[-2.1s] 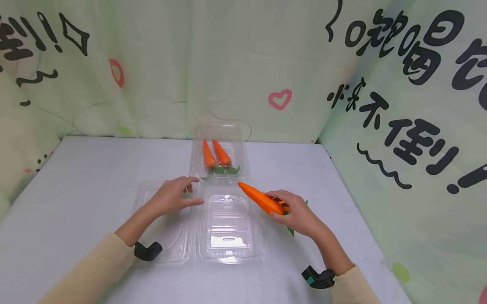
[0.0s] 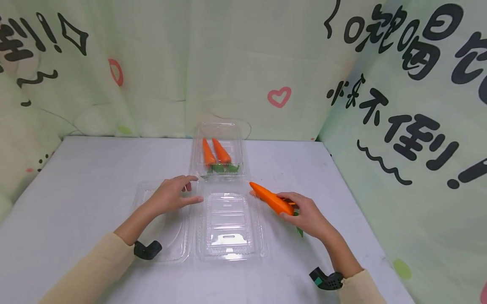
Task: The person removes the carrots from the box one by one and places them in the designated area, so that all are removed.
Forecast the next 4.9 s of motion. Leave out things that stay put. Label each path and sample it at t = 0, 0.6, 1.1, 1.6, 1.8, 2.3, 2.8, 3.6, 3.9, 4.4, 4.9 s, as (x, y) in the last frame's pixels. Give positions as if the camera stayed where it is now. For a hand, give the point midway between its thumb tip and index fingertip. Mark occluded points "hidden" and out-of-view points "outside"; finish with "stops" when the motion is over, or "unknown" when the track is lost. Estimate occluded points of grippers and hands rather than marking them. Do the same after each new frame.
orange carrot with green leaves: (274, 201) (276, 202) (278, 204) (280, 204) (280, 206) (279, 211) stops
right hand: (283, 204) (284, 205) (286, 206) (288, 207) (289, 208) (287, 211) (286, 213) (285, 214) (286, 213) (286, 210) (282, 204)

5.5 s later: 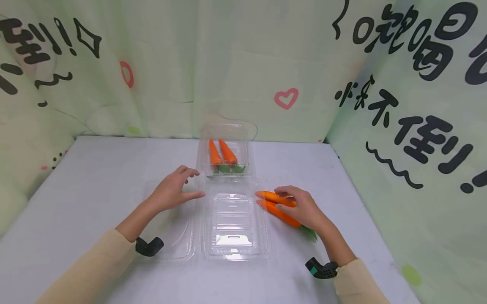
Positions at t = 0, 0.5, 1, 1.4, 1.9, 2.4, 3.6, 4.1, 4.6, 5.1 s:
left hand: (209, 184) (207, 179) (206, 176) (206, 172) (207, 170) (207, 167) (210, 165) (211, 164) (212, 163) (215, 163)
right hand: (280, 198) (274, 193) (270, 188) (269, 184) (266, 180) (264, 176) (259, 170) (258, 169) stops

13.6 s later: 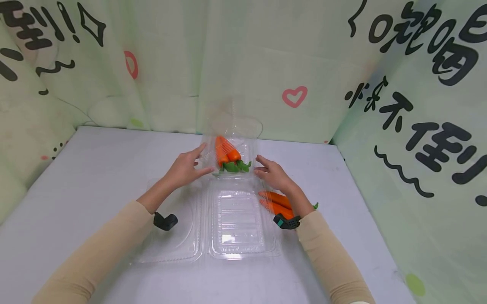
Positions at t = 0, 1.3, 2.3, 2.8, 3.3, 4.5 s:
clear plastic clamshell box: (228, 148) (219, 148) (211, 149) (208, 152) stops
left hand: (217, 156) (207, 159) (203, 163) (198, 164) (190, 164) (170, 165)

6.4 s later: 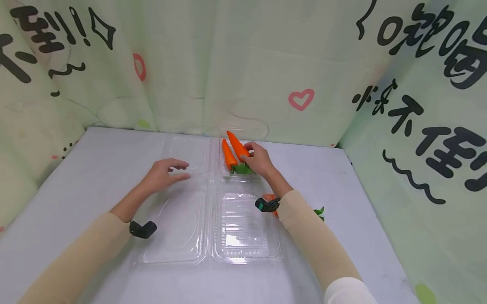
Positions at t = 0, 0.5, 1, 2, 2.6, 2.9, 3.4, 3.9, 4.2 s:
orange carrot with green leaves: (239, 148) (241, 148) (243, 149) (247, 150) (250, 149) (252, 150) (257, 151) (259, 151) (261, 152)
left hand: (197, 170) (208, 174) (214, 175) stops
right hand: (248, 152) (250, 152) (253, 153) (258, 154) (262, 153) (263, 153) (268, 155) (271, 156) (272, 157)

